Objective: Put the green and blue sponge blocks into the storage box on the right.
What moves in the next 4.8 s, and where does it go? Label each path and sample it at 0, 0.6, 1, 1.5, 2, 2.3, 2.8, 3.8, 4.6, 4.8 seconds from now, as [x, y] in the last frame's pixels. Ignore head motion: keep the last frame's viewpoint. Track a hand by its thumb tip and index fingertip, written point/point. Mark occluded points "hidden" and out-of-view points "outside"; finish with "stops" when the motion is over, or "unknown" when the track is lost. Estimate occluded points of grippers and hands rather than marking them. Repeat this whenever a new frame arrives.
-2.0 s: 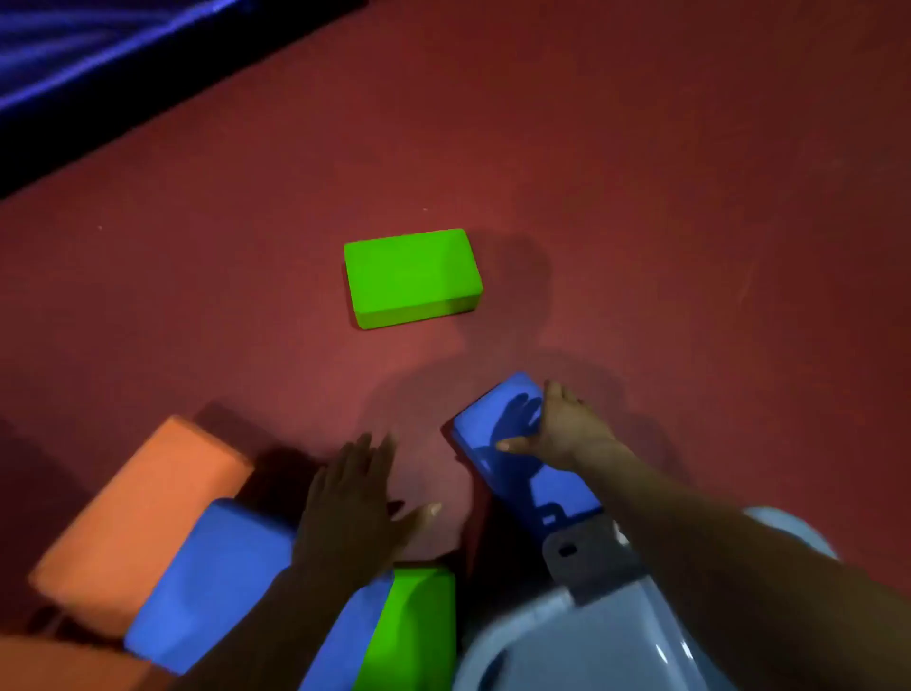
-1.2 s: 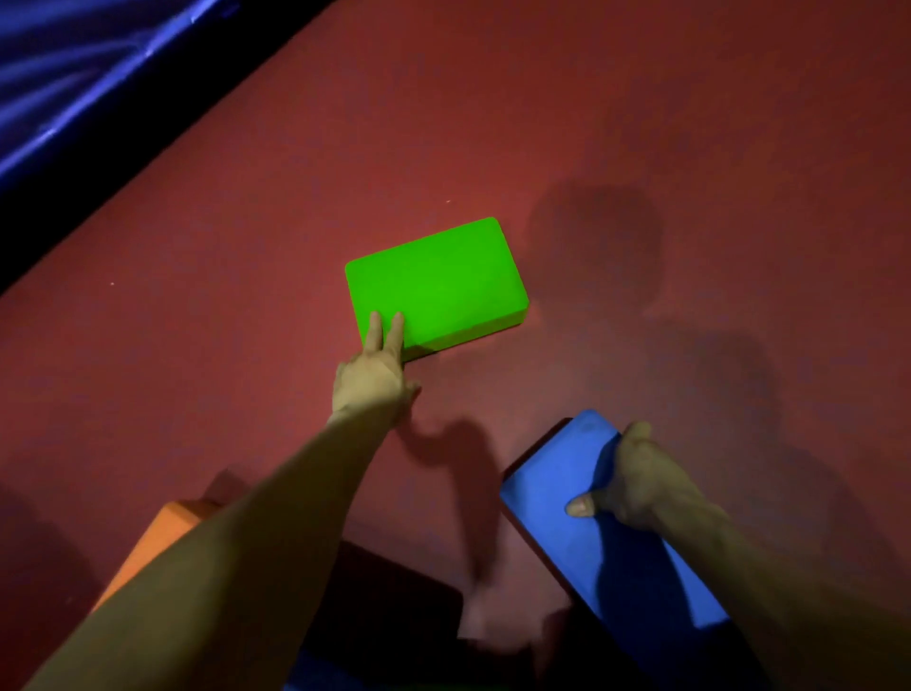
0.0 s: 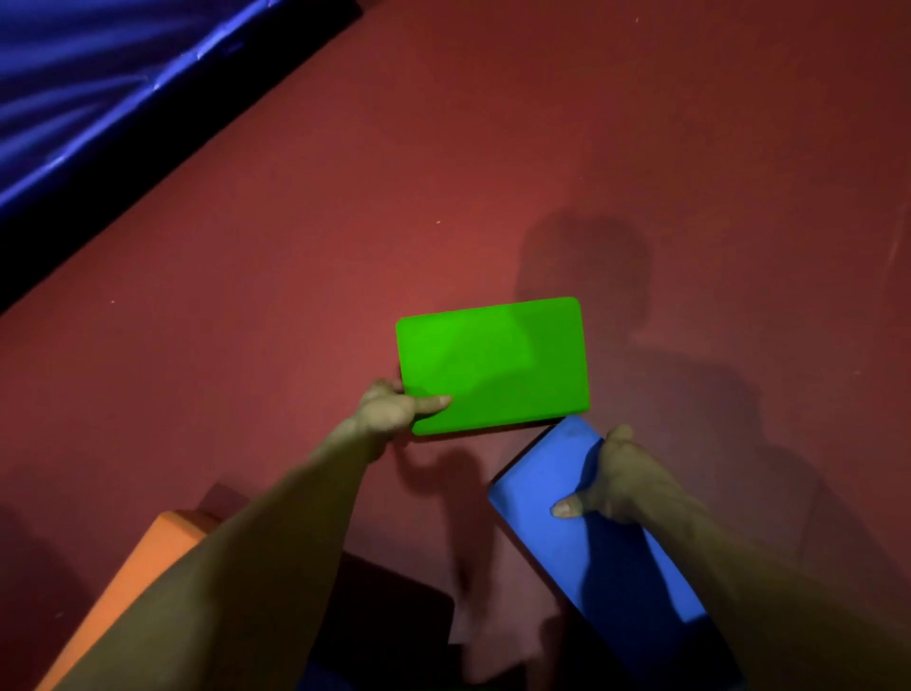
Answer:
green sponge block: [492, 365] [248, 462] hidden hidden hidden hidden outside outside outside outside
blue sponge block: [598, 539] [500, 553] hidden hidden hidden hidden outside outside outside outside
left hand: [449, 405]/[438, 406] [229, 499]/[231, 506] unknown
right hand: [555, 510]/[616, 447] [460, 529]/[558, 453] unknown

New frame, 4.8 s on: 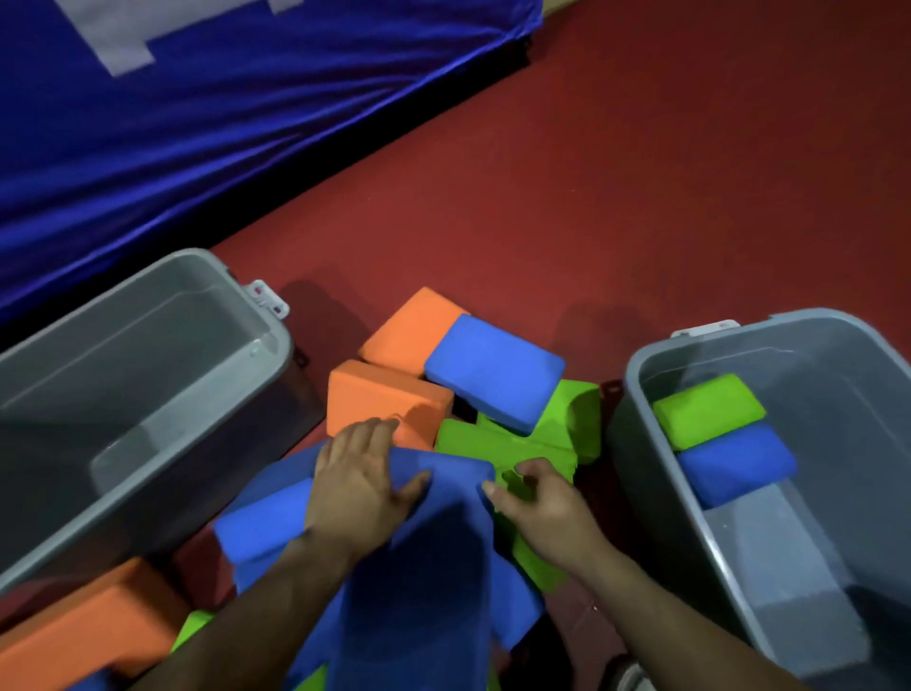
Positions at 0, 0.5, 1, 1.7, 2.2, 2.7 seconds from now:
blue sponge block: [420, 570] [404, 583] [320, 616] hidden hidden hidden
green sponge block: [532, 553] [528, 537] [544, 513] outside hidden outside
left hand: [427, 471]/[392, 431] [411, 471]/[371, 471] [331, 516]/[248, 491] unknown
right hand: [484, 485]/[515, 472] [495, 488]/[512, 485] [510, 552]/[579, 513] unknown

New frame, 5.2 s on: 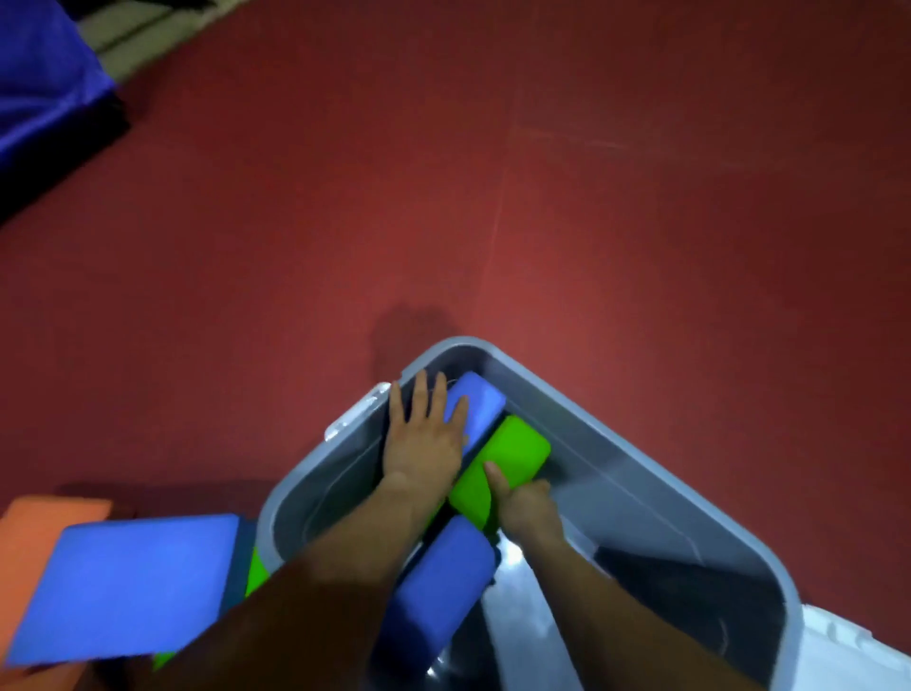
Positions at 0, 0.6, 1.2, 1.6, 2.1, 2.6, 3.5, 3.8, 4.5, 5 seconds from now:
blue sponge block: [474, 406] [452, 416] stops
blue sponge block: hidden hidden outside outside outside outside [536, 589] [494, 582] [474, 579] [469, 583]
orange sponge block: hidden outside outside outside outside hidden outside [586, 657] [523, 640] [537, 637]
left hand: [461, 428]/[461, 392] outside outside outside outside unknown
right hand: [493, 465]/[536, 487] outside/[342, 540] outside outside outside unknown

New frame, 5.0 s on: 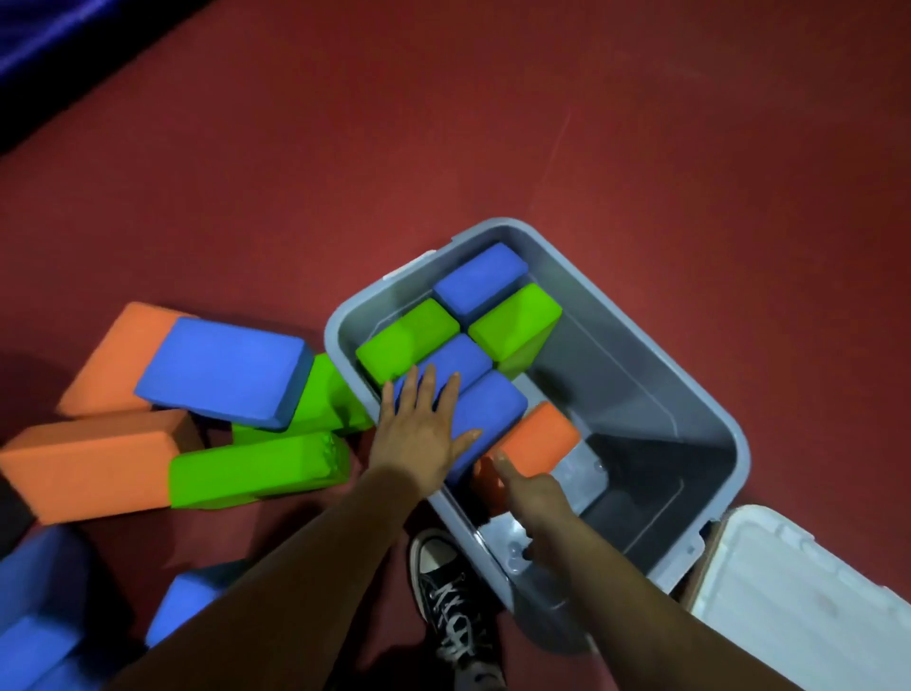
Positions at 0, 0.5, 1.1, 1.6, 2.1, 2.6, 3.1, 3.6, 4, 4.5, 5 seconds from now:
orange sponge block: [530, 449] [528, 471] stops
green sponge block: outside outside outside outside outside [290, 535] [664, 327] [611, 325] [598, 334] [571, 346] [565, 351]
blue sponge block: [192, 601] [192, 601] [192, 601] [233, 630] [212, 682] [413, 643] [792, 405] [691, 382] [656, 390] [604, 390] [593, 387]
left hand: [475, 426]/[445, 389] [222, 633]/[195, 576] [188, 594]/[192, 564] [156, 670]/[142, 667] outside [262, 593]/[263, 558] [702, 319]/[637, 326] [626, 318]/[571, 333] [613, 322]/[560, 322] [573, 345]/[534, 324] [560, 350]/[556, 309]
right hand: [499, 447]/[507, 482] [295, 500]/[346, 519] [192, 596]/[219, 568] [202, 629]/[246, 582] [177, 666]/[226, 636] [366, 573]/[424, 534] [781, 346]/[774, 394] [688, 329]/[682, 376] [659, 348]/[668, 383] [604, 361]/[611, 380] [593, 359]/[611, 387]

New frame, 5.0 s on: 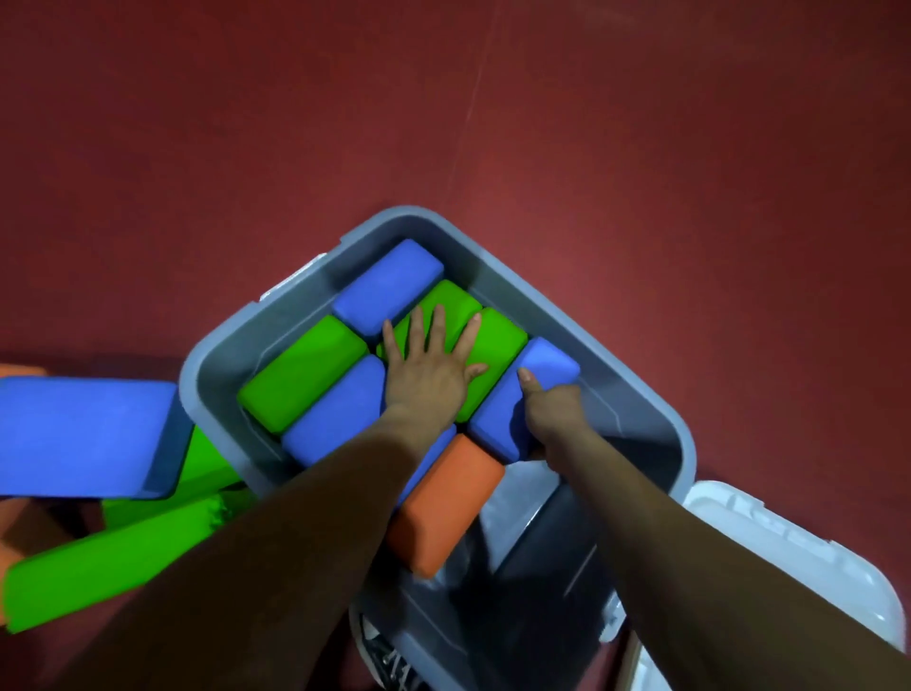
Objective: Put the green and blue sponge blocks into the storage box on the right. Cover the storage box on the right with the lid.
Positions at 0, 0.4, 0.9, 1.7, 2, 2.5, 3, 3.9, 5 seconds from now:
green sponge block: [488, 356] [509, 348] [469, 371] stops
blue sponge block: [522, 396] [533, 390] [513, 414] stops
white plastic box lid: [776, 591] [776, 591] [776, 591] [776, 591] [776, 591] [776, 591] outside hidden hidden
left hand: [480, 359]/[471, 309] [497, 352]/[491, 301] [484, 444]/[461, 373] unknown
right hand: [519, 365]/[544, 390] [540, 373]/[589, 392] [529, 423]/[591, 411] unknown

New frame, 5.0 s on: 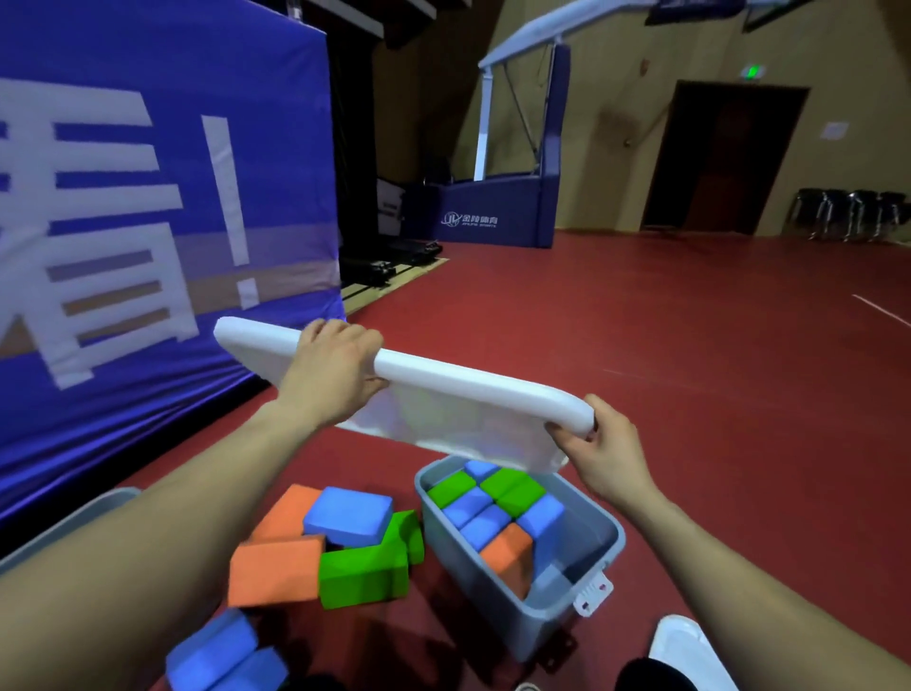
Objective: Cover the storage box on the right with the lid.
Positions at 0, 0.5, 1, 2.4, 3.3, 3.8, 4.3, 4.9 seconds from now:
white plastic box lid: [413, 395] [446, 408] [492, 447] [518, 549] [515, 545] [505, 555] [507, 558] [517, 558]
left hand: [385, 382]/[370, 356] [280, 337]/[233, 338] [324, 354]/[321, 384] [462, 446]/[461, 446] [463, 449]/[447, 457] [447, 471]/[428, 483] [454, 470]/[432, 477] [450, 470]/[443, 472]
right hand: [553, 431]/[578, 436] [597, 394]/[602, 383] [621, 414]/[622, 423] [603, 554]/[616, 587] [597, 542]/[614, 573] [613, 532]/[627, 557] [613, 531]/[629, 558] [604, 544]/[624, 565]

